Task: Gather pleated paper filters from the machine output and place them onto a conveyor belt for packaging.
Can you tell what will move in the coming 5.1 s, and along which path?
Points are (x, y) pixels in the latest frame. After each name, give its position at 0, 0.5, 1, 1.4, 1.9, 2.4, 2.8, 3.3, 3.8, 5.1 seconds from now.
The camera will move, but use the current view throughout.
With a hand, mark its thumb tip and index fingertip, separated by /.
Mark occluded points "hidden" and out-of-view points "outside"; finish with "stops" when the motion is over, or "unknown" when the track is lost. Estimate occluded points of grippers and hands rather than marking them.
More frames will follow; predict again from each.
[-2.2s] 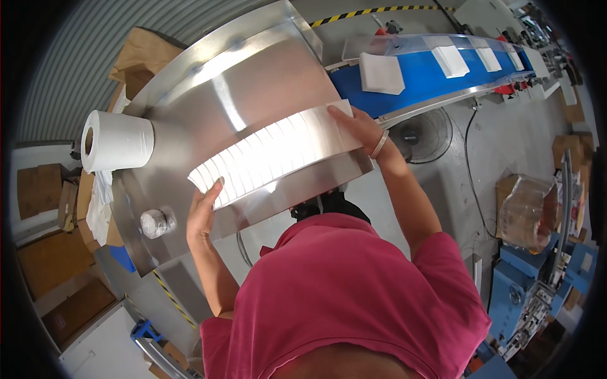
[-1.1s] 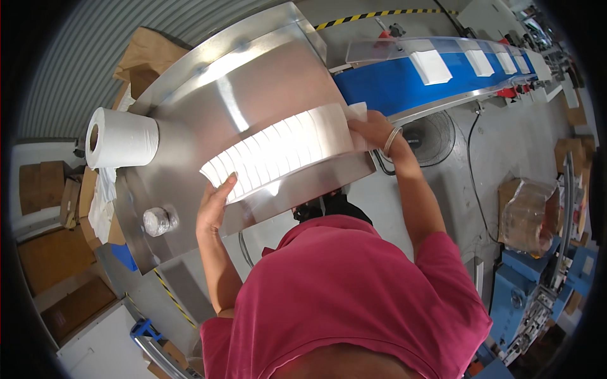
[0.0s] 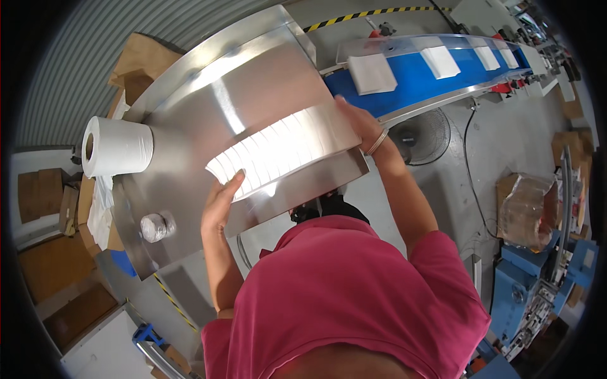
row of white folded paper filters: (282, 147) (280, 148) (284, 145) (257, 155) (253, 155) (265, 143) (262, 143) (259, 147) (255, 146) (283, 144)
small white paper filter stack: hidden (350, 115) (489, 53) (489, 53) (489, 53) (489, 53) (489, 53) (489, 53) hidden hidden
left hand: (240, 174)/(227, 170) (243, 173)/(229, 170) (247, 166)/(232, 167) (221, 167)/(203, 169) (213, 167)/(177, 173) (210, 168)/(187, 173) (212, 169)/(188, 174) (216, 168)/(209, 165) (217, 167)/(208, 164) (254, 165)/(237, 159)
right hand: (339, 100)/(329, 108) (343, 119)/(344, 112) (337, 98)/(325, 109) (294, 126)/(282, 122) (280, 127)/(276, 123) (316, 84)/(315, 69) (328, 96)/(332, 91) (314, 116)/(317, 115) (303, 111)/(305, 109) (354, 99)/(349, 104)

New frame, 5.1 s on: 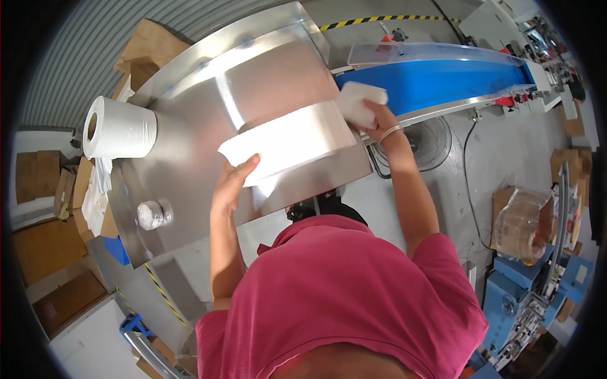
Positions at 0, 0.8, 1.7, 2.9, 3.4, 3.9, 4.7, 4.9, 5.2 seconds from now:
row of white folded paper filters: (287, 139) (294, 138) (298, 135) (304, 134) (305, 132) (304, 134) (306, 132) (314, 130) (308, 129)
small white paper filter stack: (360, 103) (439, 74) (439, 74) hidden hidden hidden hidden hidden hidden
small white paper filter stack: hidden (366, 91) (460, 69) (460, 69) hidden hidden hidden hidden hidden
small white paper filter stack: hidden hidden hidden (359, 109) (509, 72) (509, 72) (509, 72) (509, 72) hidden
left hand: (258, 157)/(240, 151) (269, 152)/(249, 145) (282, 149)/(255, 146) (294, 143)/(261, 146) unknown
right hand: (360, 100)/(354, 105) (377, 86)/(366, 94) (338, 104)/(334, 113) (363, 104)/(359, 104) (336, 103)/(332, 110) (340, 118)/(345, 121) (347, 110)/(351, 112) (362, 93)/(352, 101) (324, 108)/(325, 110)

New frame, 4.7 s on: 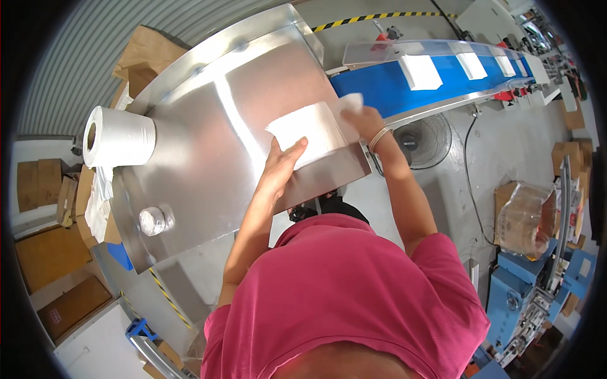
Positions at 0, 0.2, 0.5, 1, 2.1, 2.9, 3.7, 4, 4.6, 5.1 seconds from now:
small white paper filter stack: hidden hidden hidden hidden hidden (399, 75) (503, 67) (503, 67) (503, 67) hidden
left hand: (307, 138)/(277, 137) (308, 137)/(278, 138) (316, 134)/(292, 130) (311, 132)/(289, 132) (320, 127)/(302, 125) (306, 142)/(300, 126) (337, 151)/(332, 120) (314, 161)/(302, 133) (303, 167)/(302, 152) (223, 222)/(208, 212)
right hand: (346, 110)/(350, 112) (361, 92)/(351, 100) (323, 108)/(323, 110) (362, 92)/(352, 99) (315, 109)/(316, 112) (407, 79)/(400, 82) (401, 82)/(400, 73) (444, 70)/(454, 65) (366, 120)/(366, 112) (244, 196)/(239, 188)

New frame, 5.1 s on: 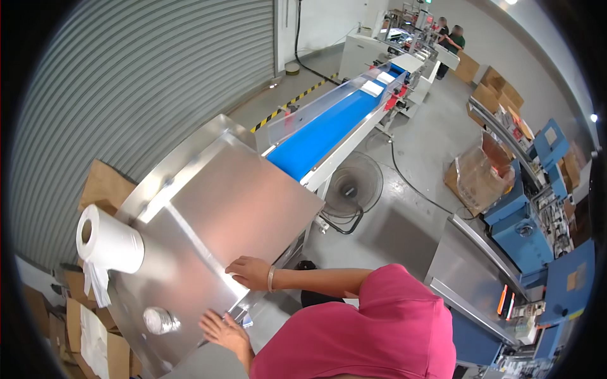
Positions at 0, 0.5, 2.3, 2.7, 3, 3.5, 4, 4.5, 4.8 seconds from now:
left hand: (227, 316)/(208, 311) (242, 371)/(244, 378) outside unknown
right hand: (235, 278)/(228, 272) (211, 320)/(203, 319) (190, 347)/(192, 344) outside (149, 378)/(150, 377) outside outside outside outside

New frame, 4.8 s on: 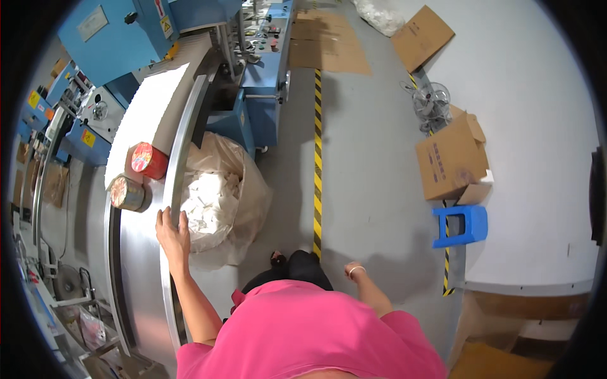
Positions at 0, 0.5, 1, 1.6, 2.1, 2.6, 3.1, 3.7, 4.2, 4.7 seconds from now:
red can: (149, 160) (149, 160) (149, 160) (149, 160) (143, 172) (148, 171) (146, 164) (146, 187) (146, 167) (147, 170)
left hand: (181, 214)/(165, 207) (152, 200)/(156, 208) (151, 223)/(156, 231) (160, 173)/(134, 177) (161, 180)/(136, 171) (163, 175)/(144, 164) (164, 166)/(137, 162) (166, 186)/(135, 194) (164, 167)/(135, 171) (163, 154)/(144, 147)
right hand: (345, 269)/(343, 269) (317, 194)/(319, 196) (309, 179)/(309, 179) (236, 131)/(235, 133) (162, 161)/(153, 158) (155, 151)/(149, 148) (167, 133)/(161, 126) (154, 146)/(147, 148) (152, 151)/(144, 149) (170, 121)/(160, 113)

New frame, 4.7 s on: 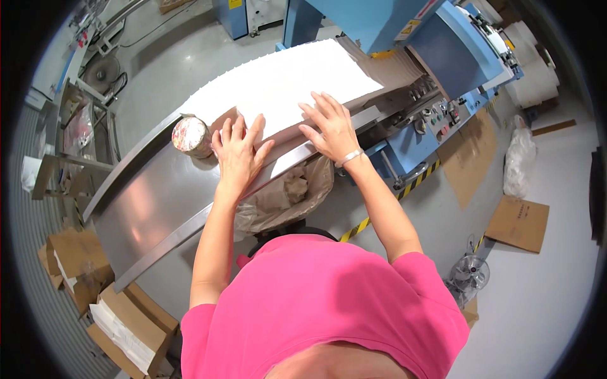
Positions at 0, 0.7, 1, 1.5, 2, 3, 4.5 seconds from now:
brown patterned can: (193, 136) (193, 136) (194, 138) (188, 168) (194, 190) stops
long row of white paper filters: (261, 73) (261, 73) (261, 73) (261, 73) (265, 77) (260, 88) (257, 88)
left hand: (269, 143)/(259, 117) (267, 150)/(260, 124) (210, 152)/(179, 133) (193, 182)/(181, 145) (184, 110)/(199, 116) (201, 113)/(199, 115) (200, 107)/(202, 115)
right hand: (307, 126)/(306, 107) (305, 129)/(303, 107) (249, 132)/(246, 114) (195, 122)/(195, 111) (214, 115)/(212, 99) (338, 46)/(339, 46) (313, 49)/(336, 53)

